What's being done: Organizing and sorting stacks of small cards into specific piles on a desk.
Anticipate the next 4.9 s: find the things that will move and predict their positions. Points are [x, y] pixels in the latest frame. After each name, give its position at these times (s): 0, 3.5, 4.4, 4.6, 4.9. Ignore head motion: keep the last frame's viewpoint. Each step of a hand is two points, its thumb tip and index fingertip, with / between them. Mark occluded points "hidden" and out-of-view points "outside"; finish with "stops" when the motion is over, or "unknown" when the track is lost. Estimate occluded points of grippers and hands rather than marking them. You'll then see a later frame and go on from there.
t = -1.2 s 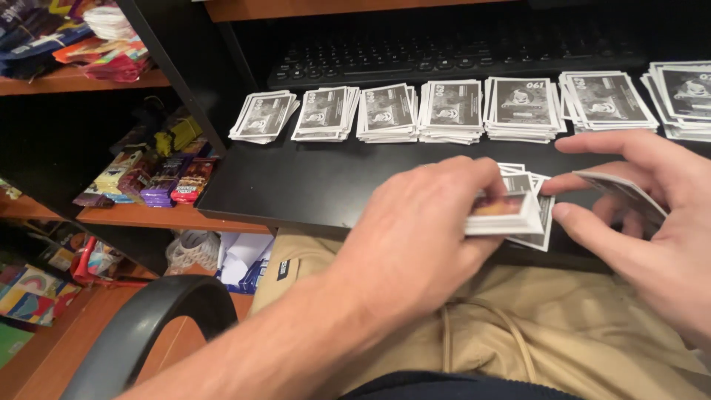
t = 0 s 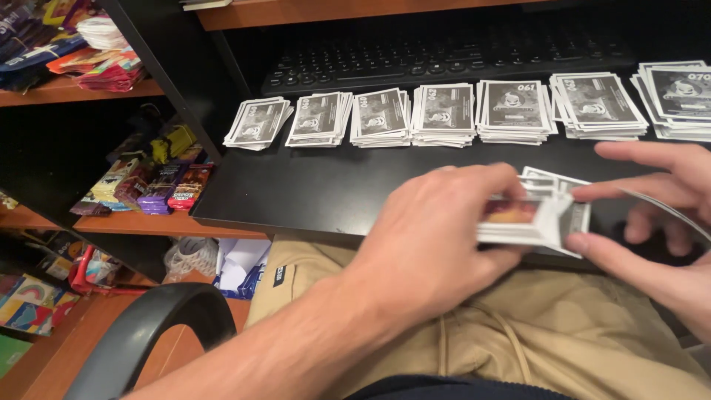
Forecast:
hand-sized deck of numbered cards: [520, 219] [380, 197] [353, 219] stops
black-and-white card 064: hidden [451, 195] [500, 182] [485, 185] [490, 191]
black-and-white card 066: hidden hidden [440, 185] [425, 184] [433, 188]
black-and-white card 067: hidden hidden [390, 224] [379, 215] [377, 216]
left hand: [514, 248]/[509, 219] [425, 162]/[467, 173] [402, 203]/[405, 186] [396, 194]/[406, 178] [401, 199]/[410, 182]

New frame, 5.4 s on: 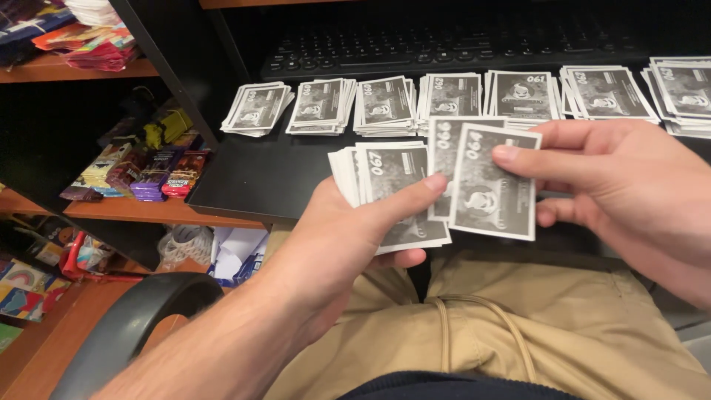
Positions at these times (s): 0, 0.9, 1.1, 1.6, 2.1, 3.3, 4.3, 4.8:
hand-sized deck of numbered cards: [378, 198] [387, 208] [397, 202] [512, 196] [568, 215] [359, 206] [514, 198] [639, 231]
black-and-white card 064: [495, 181] [500, 195] stops
black-and-white card 066: [447, 158] [574, 158] [618, 195] [628, 214] stops
black-and-white card 067: [404, 200] [422, 203] [450, 196] [674, 166] outside stops
black-and-white card 060: hidden hidden hidden [561, 196] [628, 224] hidden [413, 180] [413, 180]
black-and-white card 069: hidden hidden hidden hidden hidden [468, 204] outside outside
black-and-white card 066: hidden hidden hidden hidden hidden [385, 208] [614, 190] [604, 185]
left hand: [444, 180]/[440, 166] [424, 187]/[445, 182] [446, 192]/[440, 185] [572, 188]/[560, 180] [638, 216]/[618, 199] [437, 192]/[443, 182] [572, 184]/[569, 178] [687, 253]/[617, 246]
right hand: [505, 158]/[511, 161] [553, 147]/[569, 153] [603, 182]/[621, 128] [638, 174]/[597, 198] [656, 110]/[617, 150] [337, 11]/[264, 110] [624, 170]/[608, 119] unknown

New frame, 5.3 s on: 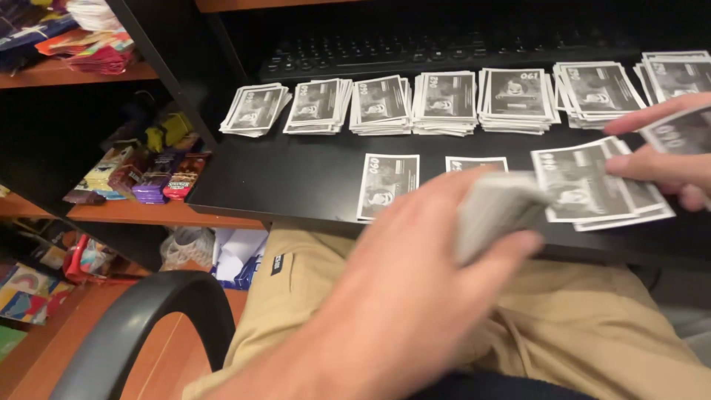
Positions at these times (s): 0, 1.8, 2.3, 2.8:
hand-sized deck of numbered cards: [498, 211] [474, 247] [445, 238] [402, 278]
left hand: [530, 236]/[532, 197] [548, 193]/[538, 204] [474, 187]/[486, 206] [443, 224]/[453, 243]

